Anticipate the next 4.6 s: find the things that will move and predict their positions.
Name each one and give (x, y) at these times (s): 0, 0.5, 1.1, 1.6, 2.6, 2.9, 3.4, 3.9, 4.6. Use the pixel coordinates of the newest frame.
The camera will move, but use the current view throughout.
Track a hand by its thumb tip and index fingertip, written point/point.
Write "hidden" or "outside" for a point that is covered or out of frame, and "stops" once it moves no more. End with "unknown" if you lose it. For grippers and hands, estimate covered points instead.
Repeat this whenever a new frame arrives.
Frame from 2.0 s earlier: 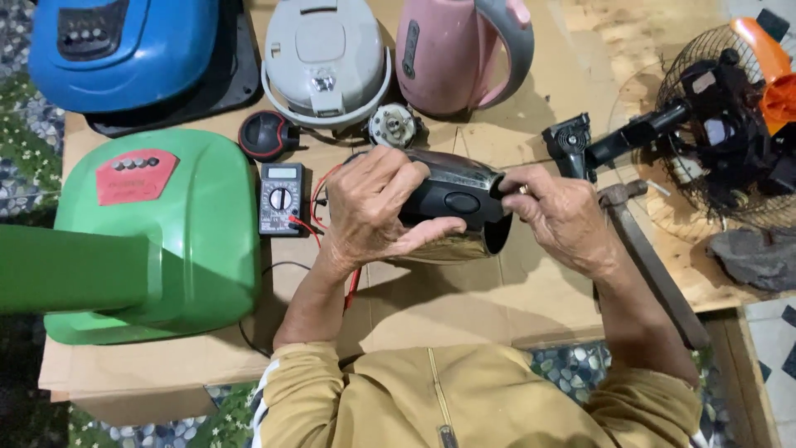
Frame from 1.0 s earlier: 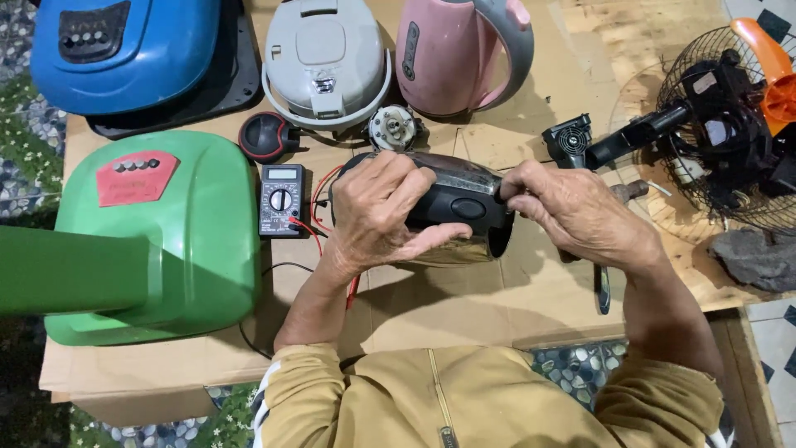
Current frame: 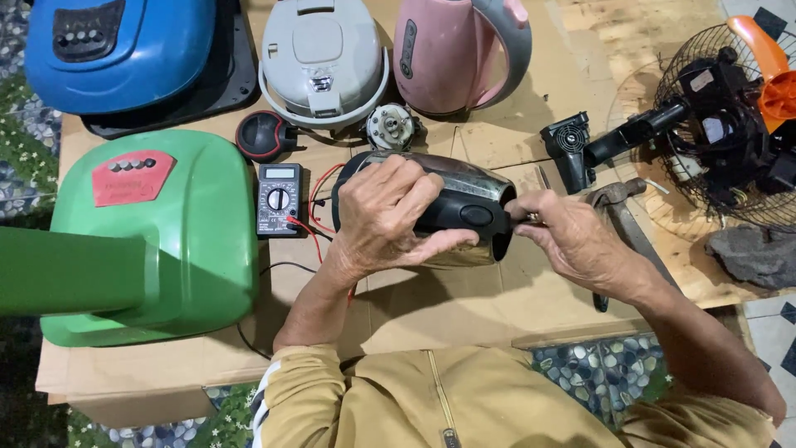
stainless steel kettle with black handle: (433, 212) (423, 188) (416, 188) (414, 174) (436, 175) (474, 177) (497, 173) (493, 177) (487, 179)
slim clear-handled tester screwdriver: (529, 218) (531, 164) (525, 159) (568, 186) (586, 240) (562, 224) (544, 218) (556, 228) (556, 228)
left hand: (470, 231)/(437, 190) (442, 180)/(402, 151) (426, 176)/(380, 151) (373, 168)/(335, 159) (398, 231)/(382, 223) (447, 247)/(427, 233) (451, 256)/(450, 225) (289, 146)/(257, 97) (277, 154)/(246, 98)
right hand: (510, 225)/(514, 207) (516, 168)/(529, 151) (512, 156)/(527, 142) (592, 177)/(614, 171) (586, 240)/(593, 241) (566, 244)/(568, 235) (540, 237)/(551, 220) (549, 240)/(544, 237) (442, 284)/(439, 240)

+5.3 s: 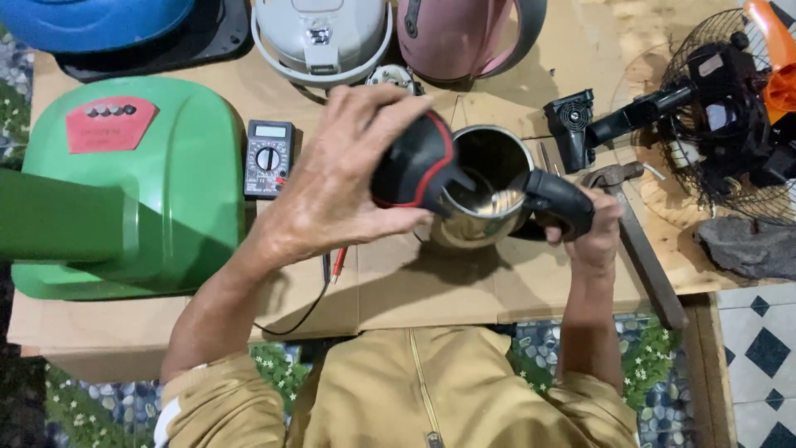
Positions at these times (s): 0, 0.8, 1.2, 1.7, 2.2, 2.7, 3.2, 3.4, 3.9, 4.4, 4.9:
stainless steel kettle with black handle: (483, 189) (491, 201) (490, 203) (492, 204) (496, 206) (493, 206) (491, 207) (491, 203) (493, 198) (497, 205) (492, 206)
black kettle lid with red trim: (413, 159) (485, 159) (495, 161) (499, 161) (502, 158) (504, 168) (494, 171) (494, 169) (503, 159) (510, 164) (510, 164)
left hand: (426, 210)/(423, 99) (505, 201)/(482, 113) (519, 196)/(493, 109) (527, 204)/(511, 115) (524, 210)/(508, 129) (520, 216)/(508, 110) (506, 206)/(494, 121) (498, 209)/(488, 107) (498, 213)/(485, 117) (511, 229)/(531, 105) (517, 217)/(521, 119)
right hand: (613, 211)/(549, 220) (613, 199)/(540, 183) (611, 198)/(541, 182) (611, 201)/(542, 187) (615, 184)/(596, 166) (529, 112)/(503, 47) (492, 115)/(467, 61) (523, 98)/(479, 29) (564, 85)/(543, 44) (583, 111)/(555, 63) (613, 67)/(591, 24)

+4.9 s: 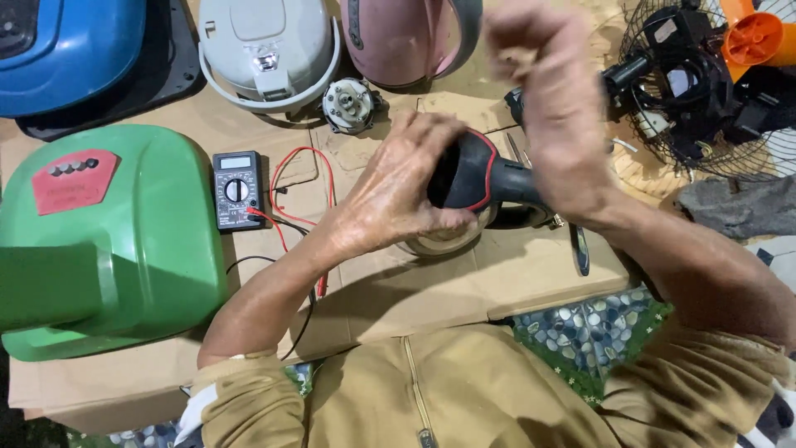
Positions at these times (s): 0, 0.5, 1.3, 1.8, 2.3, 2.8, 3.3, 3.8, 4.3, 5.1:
stainless steel kettle with black handle: (448, 214) (447, 215) (452, 215) (474, 211) (450, 220) (442, 204) (448, 206) (464, 210) (454, 212) (455, 207)
black kettle lid with red trim: (460, 171) (452, 168) (464, 168) (492, 174) (491, 166) (507, 160) (487, 153) (485, 175) (462, 175) (455, 185)
left hand: (475, 222)/(465, 124) (468, 219)/(442, 121) (466, 214)/(452, 130) (467, 199)/(460, 127) (515, 239)/(521, 90) (523, 162)/(536, 121) (499, 161)/(513, 114) (489, 177)/(490, 122) (480, 196)/(468, 136) (474, 229)/(466, 158)
right hand: (528, 70)/(500, 30) (465, 118)/(447, 69) (502, 209)/(510, 162) (550, 130)/(524, 74) (492, 188)/(530, 115) (501, 202)/(531, 136) (493, 211)/(523, 157) (507, 214)/(530, 163) (520, 195)/(506, 164) (509, 208)/(509, 169)

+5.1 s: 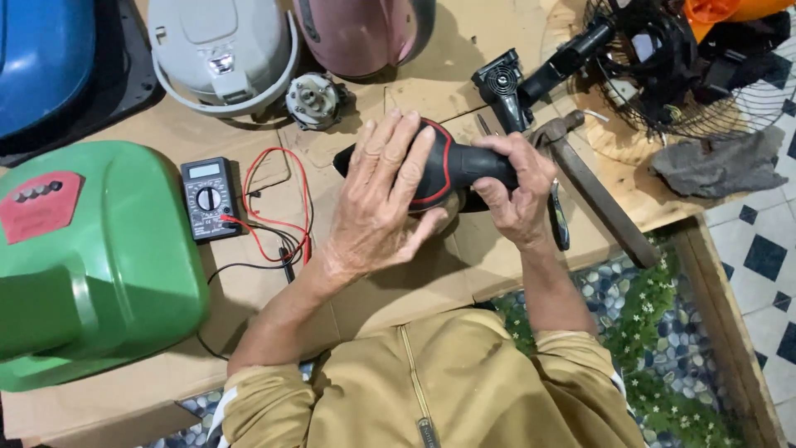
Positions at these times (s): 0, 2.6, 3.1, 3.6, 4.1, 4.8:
stainless steel kettle with black handle: (425, 187) (420, 15) stops
black plastic fan neck joint: (502, 87) (502, 87) (502, 87) (502, 87) (502, 87) (468, 93)
left hand: (447, 208)/(430, 136) (426, 249)/(430, 221) (431, 238)/(437, 225) (424, 234)/(431, 224) (428, 240)/(429, 232) (421, 236)/(428, 230)
right hand: (479, 182)/(478, 143) outside (457, 32)/(466, 34) (511, 55)/(499, 65) (518, 149)/(513, 143) (499, 113)/(524, 100)

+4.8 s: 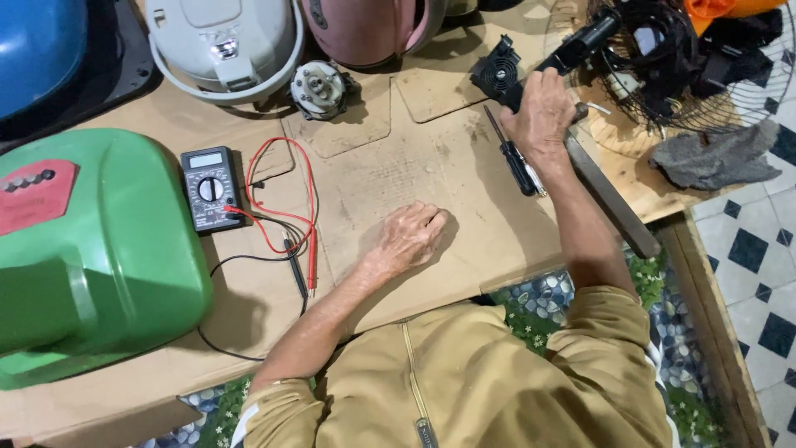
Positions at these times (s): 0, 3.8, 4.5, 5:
black plastic fan neck joint: (502, 75) (382, 204) (376, 212) (363, 214)
left hand: (431, 226)/(439, 220) (378, 193)/(363, 168) (375, 198)/(364, 176) (375, 195)/(369, 174)

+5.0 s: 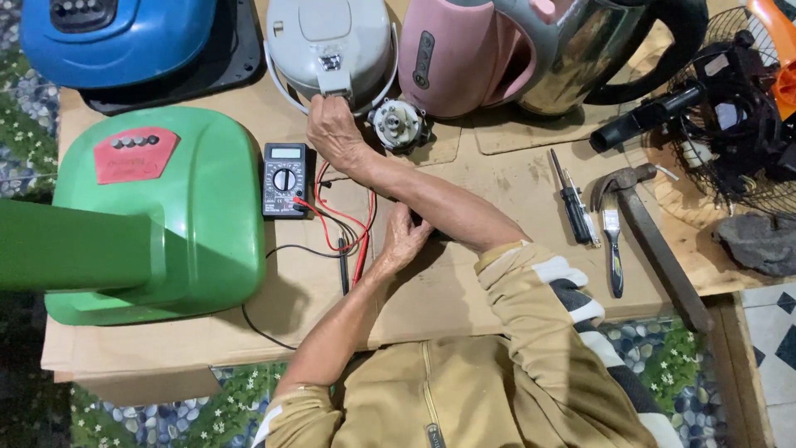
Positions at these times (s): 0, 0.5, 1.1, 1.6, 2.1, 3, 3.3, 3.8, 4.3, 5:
stainless steel kettle with black handle: (591, 52) (591, 52) (591, 52) (583, 73) (568, 93) stops
black plastic fan neck joint: (429, 227) (433, 211) (438, 190) (438, 173) (442, 173) (458, 197) (445, 197) (448, 193) stops
light gray rice cooker: (328, 45) (319, 59) (325, 82) stops
left hand: (431, 213)/(428, 192) (433, 215)/(427, 194) (421, 186)/(402, 173) (420, 174)/(401, 162) (423, 174)/(406, 164) (447, 190)/(435, 164) (438, 185)/(424, 167) (434, 189)/(427, 176) (436, 193)/(429, 177) (430, 187)/(429, 171)
right hand: (319, 112)/(320, 116) (313, 146)/(315, 146) (542, 144)/(548, 124) (544, 88)/(627, 62) (507, 95)/(526, 100) (467, 204)/(480, 172) (552, 171)/(558, 163) (573, 227)/(588, 222) (595, 224)/(597, 225) (575, 220)/(585, 216)

